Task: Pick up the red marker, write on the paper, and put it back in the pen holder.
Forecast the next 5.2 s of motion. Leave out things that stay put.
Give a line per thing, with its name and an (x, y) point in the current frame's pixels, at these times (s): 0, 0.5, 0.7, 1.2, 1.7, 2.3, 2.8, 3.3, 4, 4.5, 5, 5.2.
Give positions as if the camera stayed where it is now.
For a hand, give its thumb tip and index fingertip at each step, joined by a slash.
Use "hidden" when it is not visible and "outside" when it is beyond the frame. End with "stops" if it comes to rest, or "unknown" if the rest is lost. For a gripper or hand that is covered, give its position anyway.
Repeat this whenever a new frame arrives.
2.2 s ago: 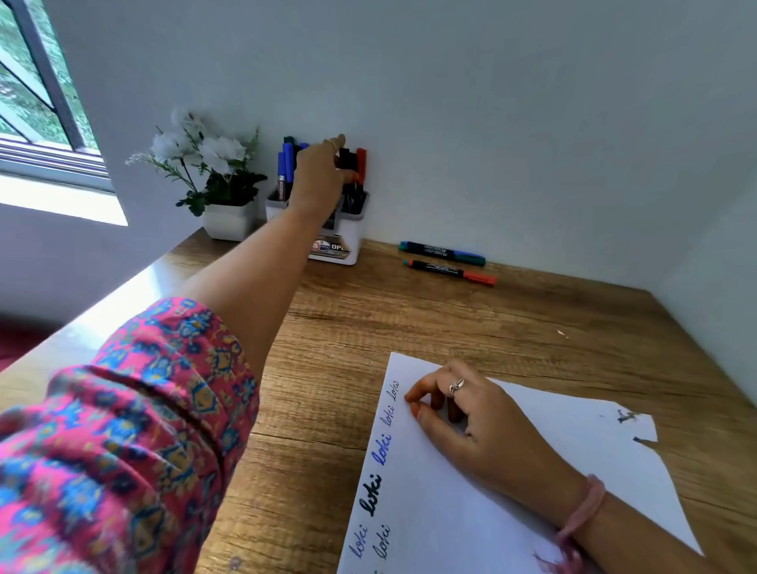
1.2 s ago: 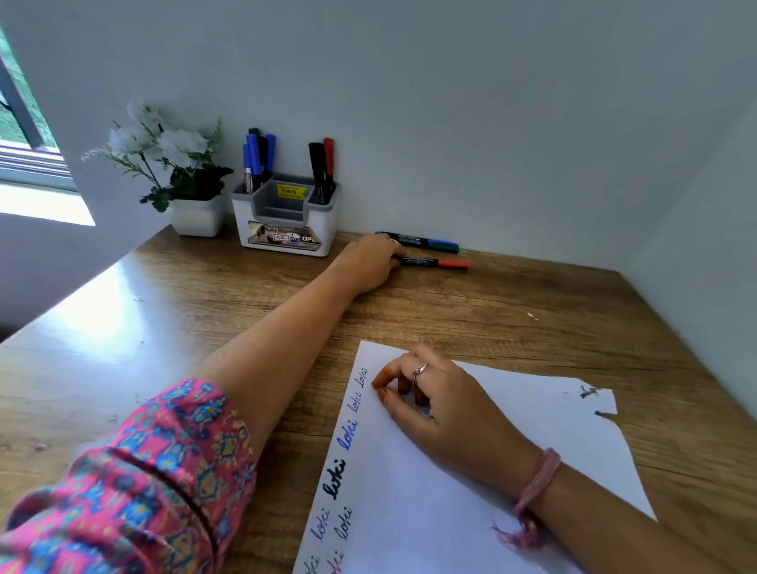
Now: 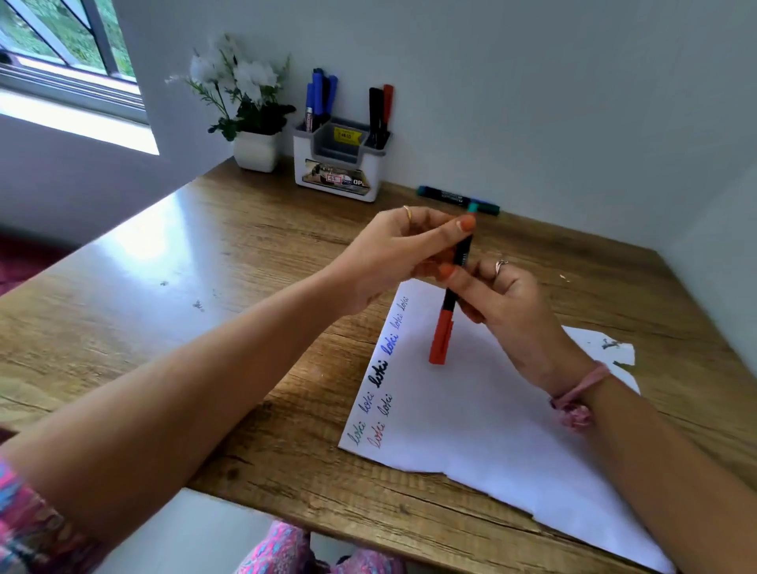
red marker: (454, 284) (499, 249) (506, 244) (478, 302) (456, 316) (455, 316) (456, 312) (458, 309) (461, 306) (475, 306) (454, 297) (447, 301)
left hand: (465, 223)/(466, 243) (475, 258)/(482, 299) (471, 251)/(470, 295) (404, 310)/(420, 277) (400, 316)/(418, 278) (398, 322)/(420, 280) (399, 321)/(419, 278) (399, 320)/(419, 278) (401, 316)/(402, 277) (379, 275)/(397, 263) (382, 274)/(396, 267) (396, 283)/(410, 282)
right hand: (445, 266)/(445, 283) (481, 241)/(465, 258) (494, 236)/(481, 251) (434, 311)/(413, 315) (413, 359)/(408, 355) (410, 363)/(406, 360) (411, 358)/(407, 354) (414, 355)/(412, 353) (411, 352)/(410, 350) (440, 295)/(412, 282) (426, 292)/(438, 283) (414, 301)/(417, 286)

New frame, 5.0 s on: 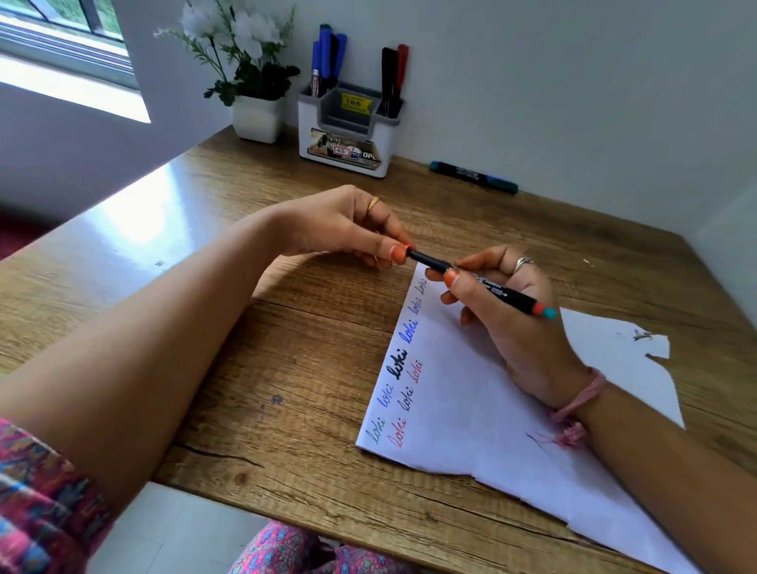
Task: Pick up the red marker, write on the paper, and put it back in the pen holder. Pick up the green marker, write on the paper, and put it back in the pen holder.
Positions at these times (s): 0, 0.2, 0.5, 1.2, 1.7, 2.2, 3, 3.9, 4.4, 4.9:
red marker: (479, 283) (470, 287) (469, 290) (353, 142) (369, 26) (391, 83) (401, 92) stops
green marker: (473, 179) (473, 179) (473, 179) (473, 179) (473, 179) (473, 179) (473, 179) (477, 184) (450, 175) (439, 219)
left hand: (399, 256)/(413, 249) (414, 267)/(428, 265) (420, 269)/(431, 272) (323, 94)/(331, 85) outside (396, 43)/(392, 20) (459, 171)/(456, 158) (458, 180)/(447, 167) (445, 150)/(437, 159) (455, 156)/(452, 171)
right hand: (449, 277)/(463, 267) (436, 287)/(438, 270) (436, 291)/(438, 269) (443, 301)/(440, 299) (445, 296)/(445, 300) (444, 298)/(444, 299) (444, 299)/(444, 299) (444, 299)/(446, 298) (444, 299)/(446, 299) (447, 296)/(453, 303)

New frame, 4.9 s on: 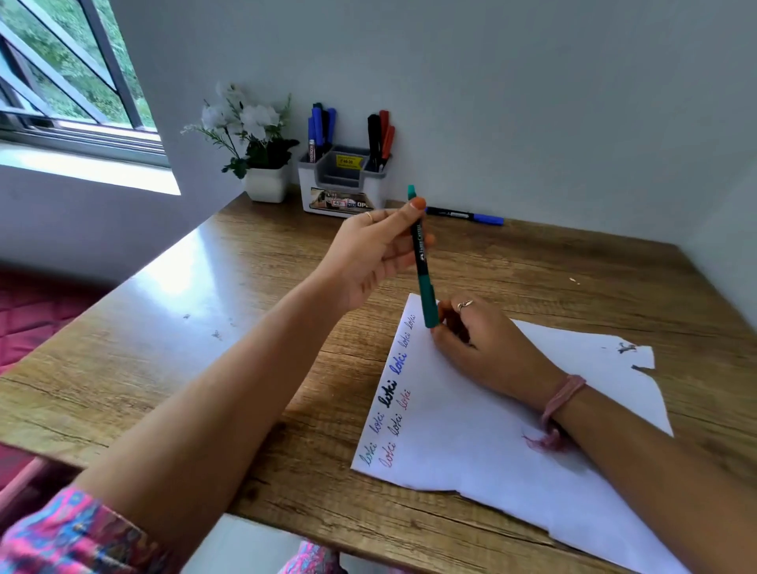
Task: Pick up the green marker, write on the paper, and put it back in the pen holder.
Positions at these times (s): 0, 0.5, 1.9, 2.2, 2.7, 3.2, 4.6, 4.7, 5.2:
green marker: (421, 256) (436, 288) (485, 271) (460, 294) (441, 314) stops
left hand: (423, 205)/(425, 216) (445, 231)/(453, 250) (419, 265)/(418, 267) (417, 320)/(427, 293) stops
right hand: (433, 323)/(436, 330) (448, 266)/(442, 300) (469, 261)/(474, 260) (447, 310)/(425, 306) (427, 357)/(422, 352) (424, 363)/(421, 363) (424, 352)/(421, 350) stops

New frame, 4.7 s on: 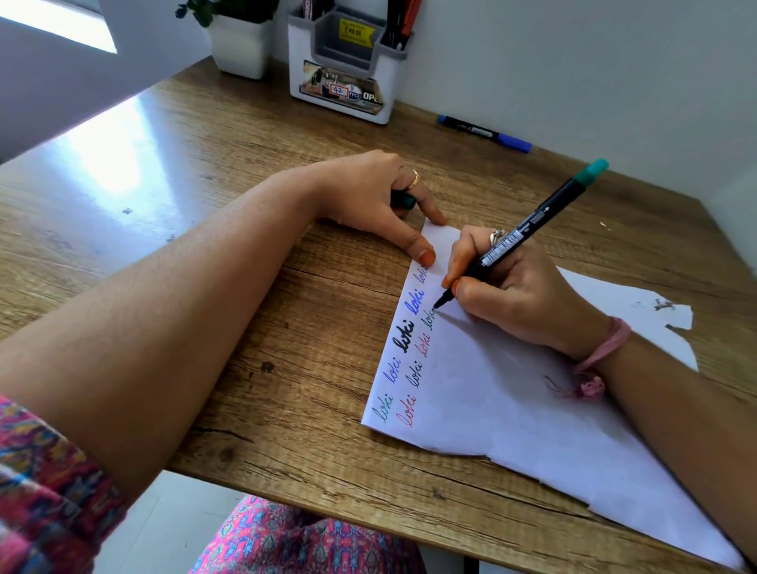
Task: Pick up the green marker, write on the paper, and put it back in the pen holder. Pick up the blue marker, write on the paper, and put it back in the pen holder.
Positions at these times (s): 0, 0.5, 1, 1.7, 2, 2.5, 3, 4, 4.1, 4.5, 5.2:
green marker: (522, 233) (519, 233) (556, 220) (509, 225) (506, 228) (512, 203) (425, 113) outside outside (404, 11) (404, 11)
left hand: (438, 252)/(451, 218) (434, 251)/(449, 218) (454, 260)/(464, 229) (466, 245)/(450, 234) (482, 242)/(441, 224) (467, 217)/(498, 154) (395, 61)/(394, 37) outside outside outside (470, 122)/(466, 96)
right hand: (456, 286)/(450, 282) (450, 283)/(444, 283) (510, 202)/(482, 191) (474, 224)/(480, 195) (472, 221)/(479, 191) (486, 206)/(495, 172) (471, 233)/(460, 210) (467, 241)/(443, 231) stops

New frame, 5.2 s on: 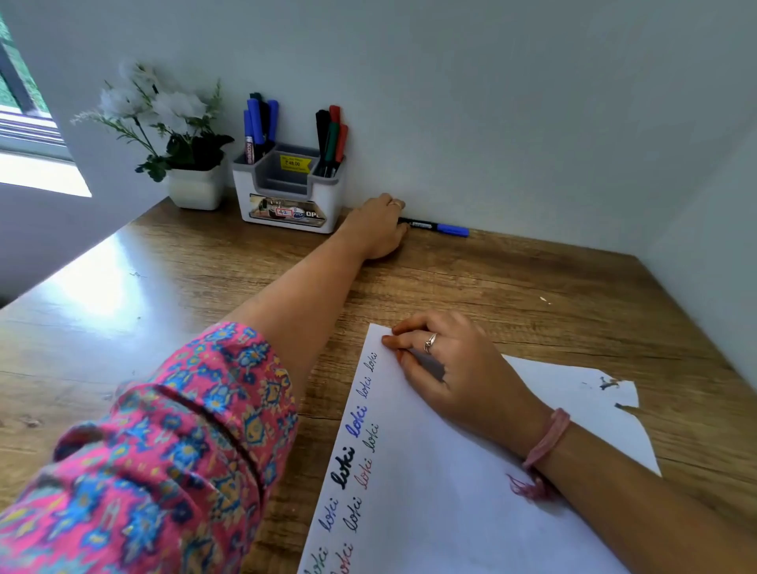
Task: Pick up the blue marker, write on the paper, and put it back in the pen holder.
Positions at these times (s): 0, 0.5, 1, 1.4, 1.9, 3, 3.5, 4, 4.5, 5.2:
blue marker: (429, 226) (421, 230) (369, 245) (370, 296) (433, 296) (483, 292) (436, 323) (435, 339) stops
left hand: (406, 221)/(400, 198) (404, 226)/(405, 201) (361, 186)/(360, 179) (364, 234)/(367, 230) (425, 262)/(436, 304) (384, 331)/(376, 314) (380, 361)/(393, 322) (379, 356)/(387, 321) (376, 355)/(376, 325) (374, 357)/(375, 326)
right hand: (400, 349)/(381, 339) (401, 352)/(383, 338) (400, 351)/(382, 341) (395, 348)/(383, 340) (429, 277)/(421, 296) (445, 291)/(453, 288) (396, 379)/(384, 374) (391, 396)/(387, 388) (391, 393)/(387, 387) (390, 386)/(387, 381)

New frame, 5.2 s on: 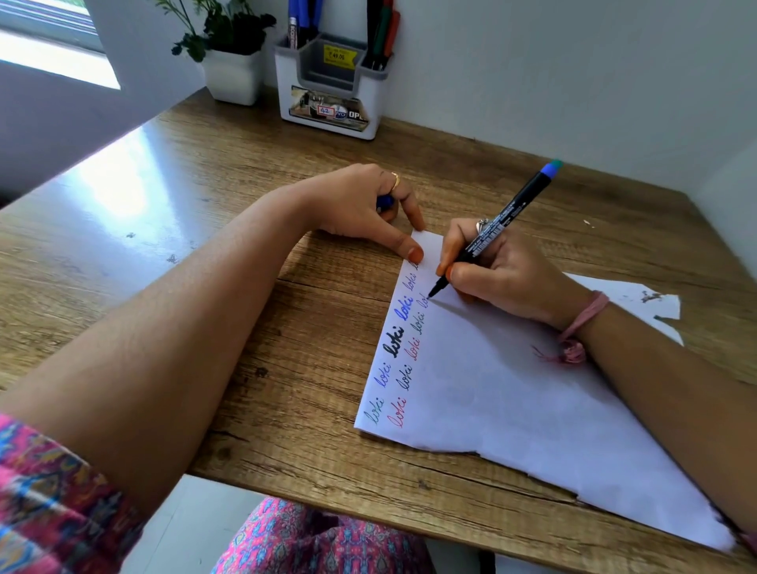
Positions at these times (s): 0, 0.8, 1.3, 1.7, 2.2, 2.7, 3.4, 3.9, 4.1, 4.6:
blue marker: (496, 227) (497, 222) (498, 223) (519, 207) (500, 216) (482, 214) (452, 223) (448, 213) (432, 179) (354, 102)
left hand: (423, 252)/(423, 226) (423, 251)/(423, 226) (423, 253)/(423, 226) (415, 209)/(420, 200) (399, 216)/(423, 190) (398, 218)/(415, 196) (399, 219)/(416, 205) (403, 202)/(411, 179) (391, 156)/(391, 136) (327, 59)/(314, 51)
right hand: (443, 272)/(440, 268) (444, 266)/(444, 261) (448, 263)/(443, 261) (456, 247)/(460, 240) (475, 210)/(468, 197) (460, 210)/(465, 207) (460, 217)/(439, 210) (455, 214)/(440, 211) (433, 237)/(447, 193) (439, 247)/(423, 245)

